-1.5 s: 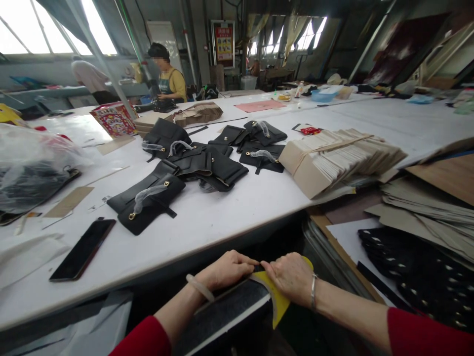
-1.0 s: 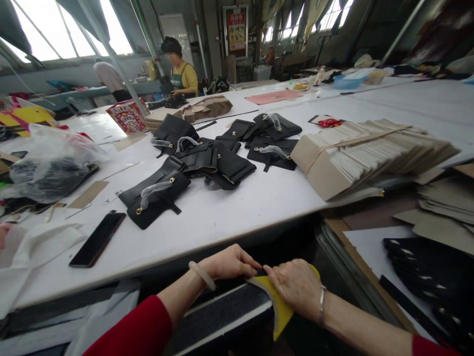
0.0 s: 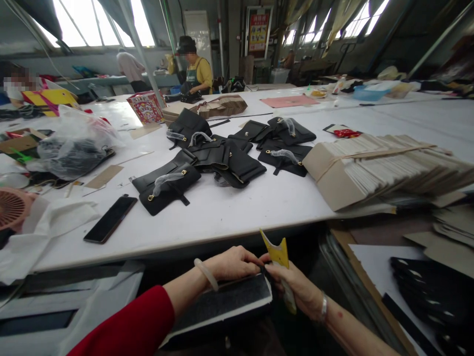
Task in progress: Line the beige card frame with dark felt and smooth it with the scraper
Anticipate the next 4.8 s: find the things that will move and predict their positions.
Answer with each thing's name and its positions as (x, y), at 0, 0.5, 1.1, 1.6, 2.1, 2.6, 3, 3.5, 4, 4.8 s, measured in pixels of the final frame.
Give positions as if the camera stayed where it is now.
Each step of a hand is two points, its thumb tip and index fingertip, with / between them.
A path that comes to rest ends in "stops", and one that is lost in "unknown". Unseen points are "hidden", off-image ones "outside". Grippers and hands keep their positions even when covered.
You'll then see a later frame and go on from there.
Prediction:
yellow scraper: (282, 267) (278, 264) (275, 263) (261, 266) (248, 269) (176, 282) (168, 286) (175, 285) (184, 284) (197, 296)
black handbag with grey base strip: (222, 309) (221, 306) (221, 304) (214, 305) (196, 316) (185, 315) (180, 315) (171, 316) (177, 320) (185, 323)
left hand: (257, 273)/(265, 277) (258, 273)/(263, 276) (234, 261)/(239, 254) (155, 311)/(175, 293) (150, 314)/(172, 299) (151, 314)/(137, 293) (153, 311)/(154, 290) (149, 309)/(159, 288) (155, 313)/(168, 297) (158, 317)/(171, 294)

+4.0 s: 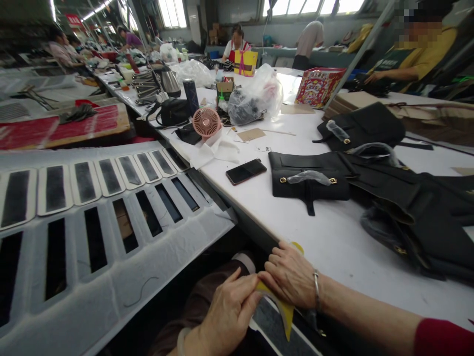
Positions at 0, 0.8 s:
yellow scraper: (285, 295) (296, 326)
black handbag with grey base strip: (280, 331) (284, 344)
right hand: (259, 272)/(272, 279) (275, 287)/(285, 304)

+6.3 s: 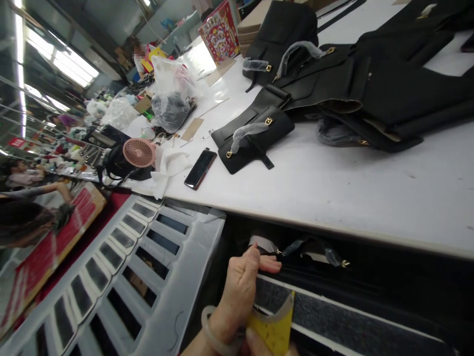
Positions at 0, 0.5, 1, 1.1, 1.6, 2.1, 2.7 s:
yellow scraper: hidden hidden hidden (417, 191) (443, 200) stops
black handbag with grey base strip: (341, 316) outside (335, 345) (319, 332) (303, 343) (316, 355) (306, 332)
left hand: (254, 247)/(279, 271) (228, 251)/(251, 240) (255, 316)/(244, 268) (253, 310)/(245, 267) (240, 305)/(245, 270) (232, 285)/(241, 278) (237, 316)/(244, 270)

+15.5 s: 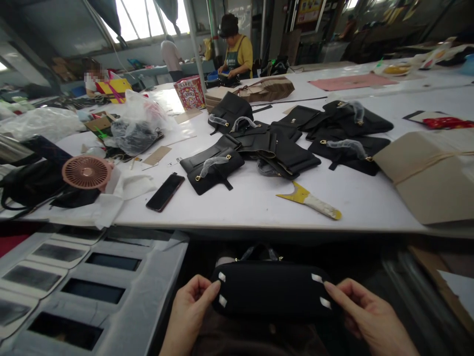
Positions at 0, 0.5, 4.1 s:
left hand: (219, 280)/(212, 297) (219, 277)/(210, 295) (216, 279)/(215, 261)
right hand: (326, 283)/(335, 305) (326, 282)/(336, 305) (324, 281)/(327, 262)

